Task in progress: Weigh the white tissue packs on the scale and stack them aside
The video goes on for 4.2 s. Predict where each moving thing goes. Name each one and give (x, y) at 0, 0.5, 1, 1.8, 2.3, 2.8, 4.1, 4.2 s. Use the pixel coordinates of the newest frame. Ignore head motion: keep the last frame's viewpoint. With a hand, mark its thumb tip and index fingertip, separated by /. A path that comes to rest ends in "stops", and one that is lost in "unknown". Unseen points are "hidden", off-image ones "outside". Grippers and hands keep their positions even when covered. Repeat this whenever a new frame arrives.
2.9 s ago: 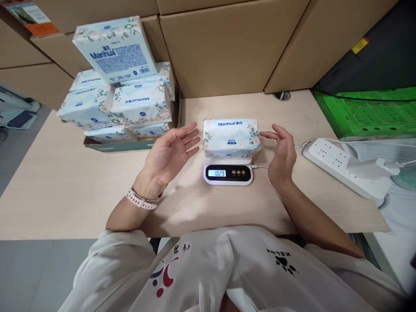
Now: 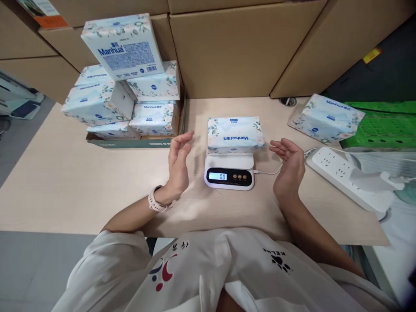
white floral tissue pack: (235, 134) (235, 134) (235, 134) (235, 134) (235, 134) (236, 135) (290, 106) (286, 107)
left hand: (190, 143)/(192, 138) (184, 138)/(182, 135) (187, 138)/(183, 135) (187, 143)/(184, 136) (189, 146)/(186, 137) (218, 135)/(214, 116) (282, 106)/(259, 91) (278, 103)/(260, 87)
right hand: (293, 155)/(278, 140) (294, 155)/(275, 143) (293, 155)/(274, 144) (291, 155)/(273, 144) (294, 155)/(275, 144) (270, 134)/(266, 123) (314, 118)/(320, 102) (307, 112)/(316, 98)

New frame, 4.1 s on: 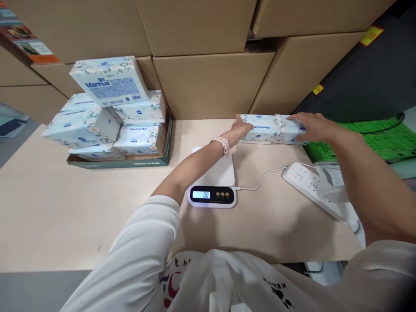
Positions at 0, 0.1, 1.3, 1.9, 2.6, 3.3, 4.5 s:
white floral tissue pack: (261, 128) (258, 130) (252, 133) stops
white floral tissue pack: (110, 81) (110, 81) (185, 119) (211, 156) (215, 156) stops
left hand: (256, 128)/(237, 115) (250, 126)/(236, 112) (144, 133)/(166, 121) (188, 159)/(185, 154) (161, 152)/(165, 154) (162, 152)/(167, 153) (167, 155)/(172, 155)
right hand: (284, 137)/(287, 125) (277, 133)/(283, 121) (217, 123)/(204, 106) (233, 167)/(237, 153) (273, 167)/(266, 151) (271, 171)/(262, 153) (260, 167)/(249, 153)

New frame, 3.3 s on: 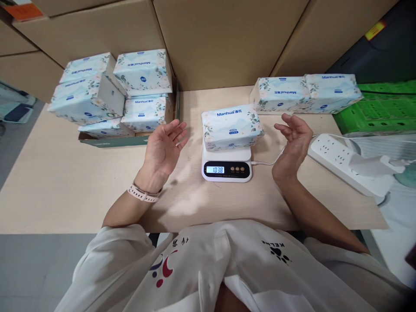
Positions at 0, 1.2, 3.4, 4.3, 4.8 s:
white floral tissue pack: (143, 71) (143, 71) (143, 71) (143, 76) (168, 114)
white digital scale: (226, 161) (226, 161) (209, 168) (208, 180) (208, 180)
left hand: (173, 123)/(178, 124) (179, 126)/(184, 126) (184, 146)/(185, 138) unknown
right hand: (301, 138)/(290, 119) (286, 135)/(271, 121) (225, 141)/(222, 130) (154, 34)/(154, 58) (214, 114)/(204, 97)

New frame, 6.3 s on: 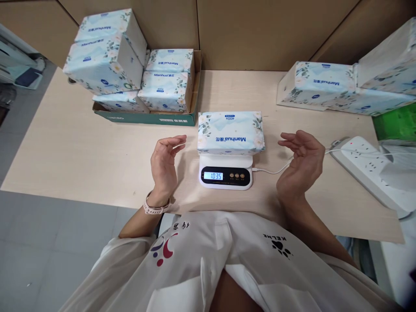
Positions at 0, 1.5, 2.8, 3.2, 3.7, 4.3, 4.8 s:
white floral tissue pack: (231, 133) (231, 133) (358, 50) (358, 54) stops
white floral tissue pack: (164, 90) (164, 90) (164, 90) (164, 90) (162, 92) (165, 94) (161, 52)
left hand: (164, 143)/(178, 144) (173, 147)/(192, 134) unknown
right hand: (312, 153)/(298, 133) (292, 156)/(268, 134) (365, 54)/(398, 30) (212, 89)/(206, 79) (186, 91)/(184, 86) (177, 84)/(182, 82) (201, 41)/(198, 9)

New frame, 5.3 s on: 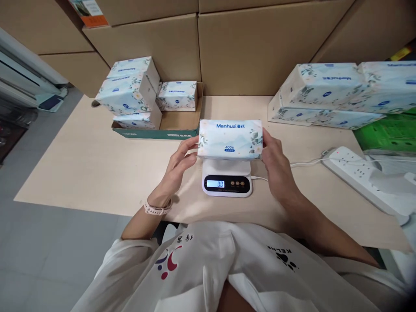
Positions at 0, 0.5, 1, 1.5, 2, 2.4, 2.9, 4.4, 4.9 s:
white floral tissue pack: (230, 140) (229, 146) (411, 54) stops
white floral tissue pack: (124, 94) (124, 94) (124, 94) (124, 94) (124, 94) (124, 94) (124, 94) (124, 94) (148, 97)
left hand: (195, 155)/(201, 138) (197, 155)/(202, 143) (183, 147)/(190, 143) (183, 147)/(190, 144) (182, 147)/(191, 145) (183, 146)/(191, 145) (183, 147)/(192, 144) (224, 79)/(230, 47) (67, 80)/(104, 92)
right hand: (263, 146)/(259, 125) (263, 151)/(255, 135) (308, 150)/(297, 131) (305, 149)/(289, 134) (305, 149)/(287, 137) (305, 147)/(283, 139) (296, 148)/(277, 141) unknown

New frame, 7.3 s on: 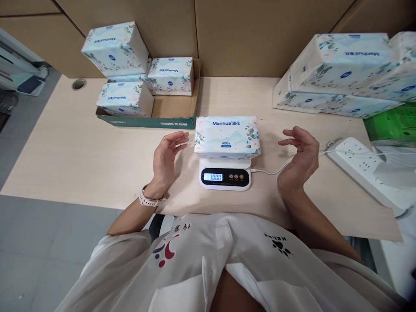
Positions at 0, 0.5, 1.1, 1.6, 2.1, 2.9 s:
white floral tissue pack: (227, 137) (227, 137) (227, 137) (226, 137) outside outside
left hand: (165, 136)/(182, 135) (165, 136)/(183, 136) (164, 136)/(183, 137) (191, 155)/(199, 136) (347, 11)/(355, 19) (31, 4)/outside
right hand: (308, 150)/(294, 128) (306, 150)/(285, 132) (314, 152)/(281, 137) (268, 156)/(256, 135) outside (248, 30)/(232, 43)

